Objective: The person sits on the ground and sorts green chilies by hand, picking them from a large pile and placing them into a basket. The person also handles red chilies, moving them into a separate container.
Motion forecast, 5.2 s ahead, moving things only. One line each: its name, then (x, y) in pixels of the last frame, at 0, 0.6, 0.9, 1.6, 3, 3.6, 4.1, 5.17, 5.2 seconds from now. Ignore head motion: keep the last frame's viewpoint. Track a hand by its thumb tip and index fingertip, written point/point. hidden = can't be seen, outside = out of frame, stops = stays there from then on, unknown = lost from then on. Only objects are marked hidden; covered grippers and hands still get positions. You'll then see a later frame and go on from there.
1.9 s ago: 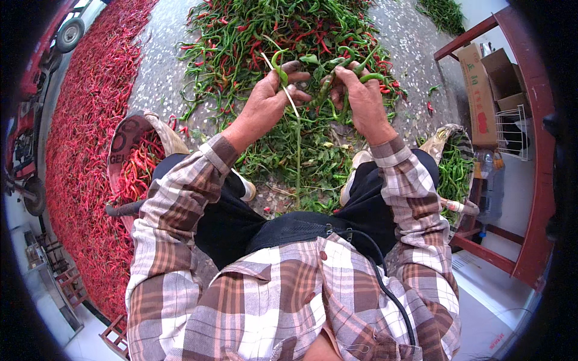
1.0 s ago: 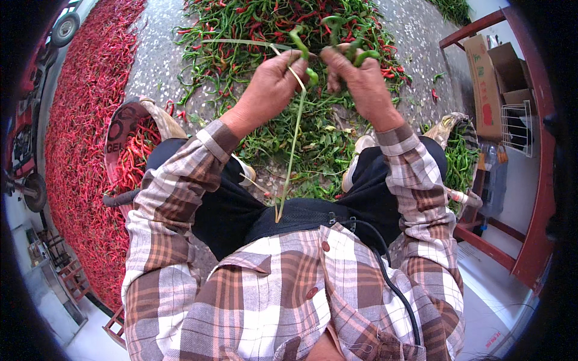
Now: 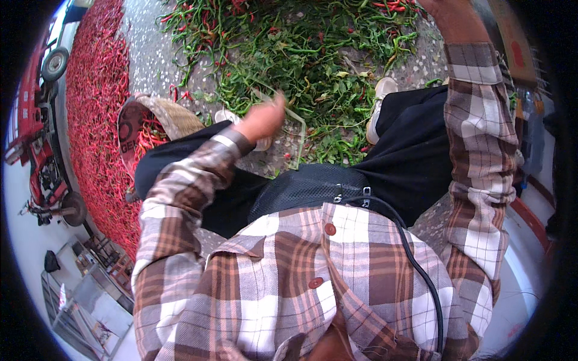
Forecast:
bunch of green chilies: outside (419, 7) (422, 9) outside (335, 8) (352, 49) (362, 36) (354, 18) (356, 18)
curved light green chili: (360, 8) (424, 13) (423, 29) (403, 25) hidden hidden hidden hidden hidden
left hand: (273, 117)/(276, 107) (299, 54)/(295, 47) (259, 43)/(248, 42) (266, 32)/(253, 33) (325, 37)/(324, 32) (274, 31)/(280, 36) (250, 116)/(239, 112) (261, 58)/(257, 63) (264, 60)/(261, 65)
right hand: outside outside outside outside (308, 16)/(306, 16) (346, 4)/(344, 10) (345, 13)/(337, 20) (337, 19)/(338, 29) (337, 20)/(338, 30)

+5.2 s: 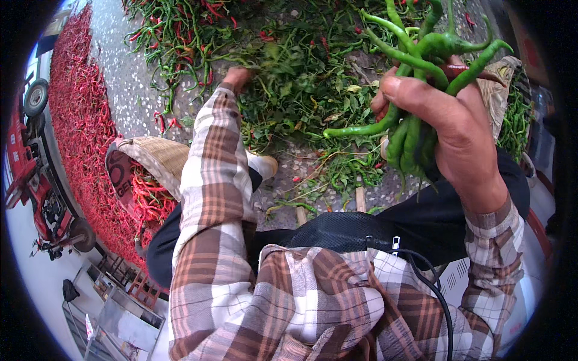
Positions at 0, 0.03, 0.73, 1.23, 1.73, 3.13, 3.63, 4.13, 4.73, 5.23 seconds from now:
bunch of green chilies: (420, 77) (423, 77) (436, 108) (395, 109) (482, 100) (381, 91) (539, 113) hidden hidden hidden
slender green chili: hidden hidden (234, 72) (334, 131) hidden hidden hidden hidden hidden hidden
clump of chili leaves: hidden hidden hidden hidden hidden hidden hidden (308, 102) (314, 99) (344, 147)
left hand: (254, 68)/(249, 74) (258, 71)/(255, 76) (247, 110)/(243, 107) (325, 147)/(317, 133) (304, 122)/(287, 107) (206, 7)/outside (238, 56)/(242, 42) (310, 128)/(318, 104) (292, 101)/(287, 76) (256, 160)/(257, 149)
right hand: (399, 82)/(389, 85) (399, 83)/(390, 86) (425, 67)/(417, 66) (368, 121)/(360, 112) (488, 17)/(485, 29) (352, 142)/(359, 64) (530, 122)/(542, 109) (479, 109)/(476, 67) (412, 88)/(425, 74) (424, 91)/(436, 76)

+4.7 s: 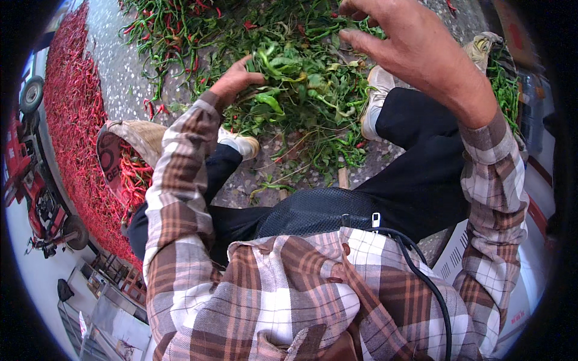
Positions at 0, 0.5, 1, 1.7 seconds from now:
clump of chili leaves: (282, 72) (292, 94) hidden hidden
left hand: (266, 80)/(263, 58) (234, 141)/(236, 130) (304, 84)/(300, 79) (303, 93)/(301, 85)
right hand: (354, 32)/(369, 19) (368, 32)/(381, 20) (363, 41)/(384, 33) (368, 45)/(381, 45)

